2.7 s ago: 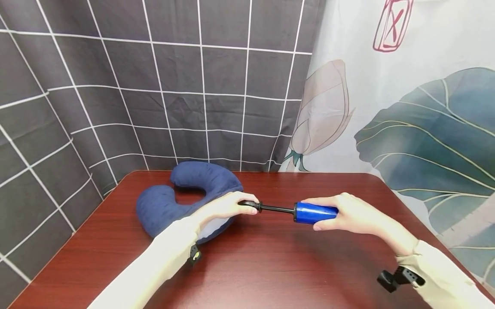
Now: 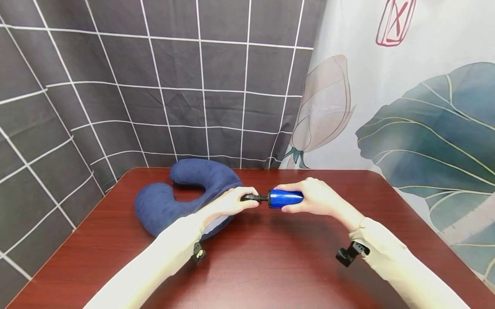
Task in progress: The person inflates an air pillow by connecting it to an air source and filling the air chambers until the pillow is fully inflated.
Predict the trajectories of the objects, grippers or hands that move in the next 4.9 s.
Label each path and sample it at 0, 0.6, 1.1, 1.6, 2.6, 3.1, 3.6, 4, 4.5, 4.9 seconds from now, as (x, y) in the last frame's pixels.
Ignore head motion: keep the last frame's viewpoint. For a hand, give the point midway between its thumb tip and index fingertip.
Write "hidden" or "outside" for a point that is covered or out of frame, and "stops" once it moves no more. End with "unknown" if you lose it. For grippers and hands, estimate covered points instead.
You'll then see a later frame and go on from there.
blue hand air pump: (277, 199) (282, 198) (309, 198) (279, 200) (305, 199) (297, 200) (270, 200) (281, 198) (308, 197) (293, 197)
right hand: (283, 201) (291, 200) (322, 199) (285, 201) (318, 201) (306, 201) (277, 201) (292, 200) (323, 200) (305, 199)

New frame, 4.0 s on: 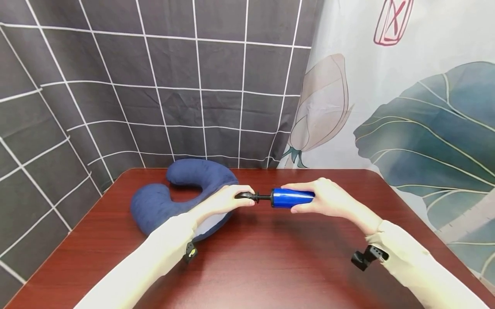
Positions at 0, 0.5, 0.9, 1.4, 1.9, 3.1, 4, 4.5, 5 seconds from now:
blue hand air pump: (280, 198) (307, 197) (292, 197) (270, 198) (294, 197) (266, 196) (297, 198) (299, 196) (267, 196)
right hand: (291, 200) (321, 200) (304, 200) (280, 200) (309, 200) (275, 197) (312, 201) (312, 198) (276, 198)

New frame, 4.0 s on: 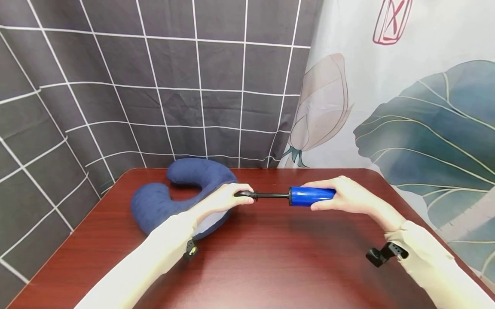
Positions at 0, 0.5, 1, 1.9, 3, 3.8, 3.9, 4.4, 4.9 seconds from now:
blue hand air pump: (297, 197) (298, 195) (266, 195) (300, 196) (267, 196) (302, 196) (304, 195) (291, 189) (265, 194)
right hand: (312, 199) (312, 197) (276, 197) (316, 199) (276, 198) (321, 198) (323, 197) (305, 192) (276, 196)

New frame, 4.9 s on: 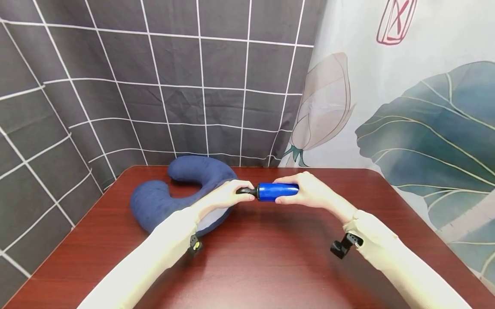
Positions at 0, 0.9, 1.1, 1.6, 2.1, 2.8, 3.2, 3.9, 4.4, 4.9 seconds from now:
left hand: (256, 197) (252, 198) (243, 196) (225, 187) (220, 191) stops
right hand: (278, 195) (280, 195) (280, 195) (280, 195) (277, 197) (262, 201) (263, 199) (262, 205) (266, 199) (269, 200)

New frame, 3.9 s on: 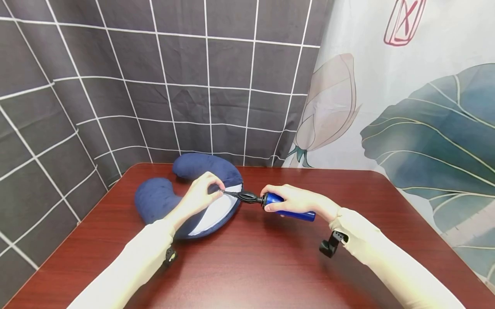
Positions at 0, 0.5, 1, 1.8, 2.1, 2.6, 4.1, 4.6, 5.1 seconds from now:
blue hand air pump: (271, 202) (271, 199) (279, 199) (284, 204) (295, 200) (316, 188) hidden (321, 195) (321, 196)
right hand: (266, 205) (269, 199) (272, 200) (276, 203) (288, 199) (309, 187) unknown

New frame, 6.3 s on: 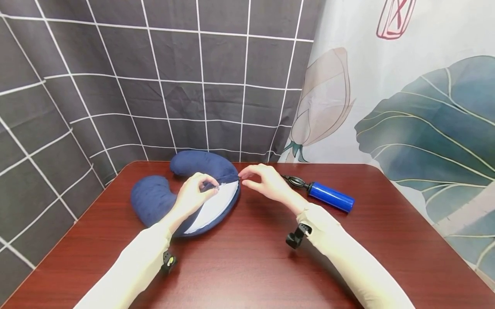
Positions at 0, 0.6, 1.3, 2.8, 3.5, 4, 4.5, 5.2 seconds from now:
right hand: (244, 180) (226, 183) (224, 185) (223, 189) (221, 191) (224, 188) (234, 186) (242, 194)

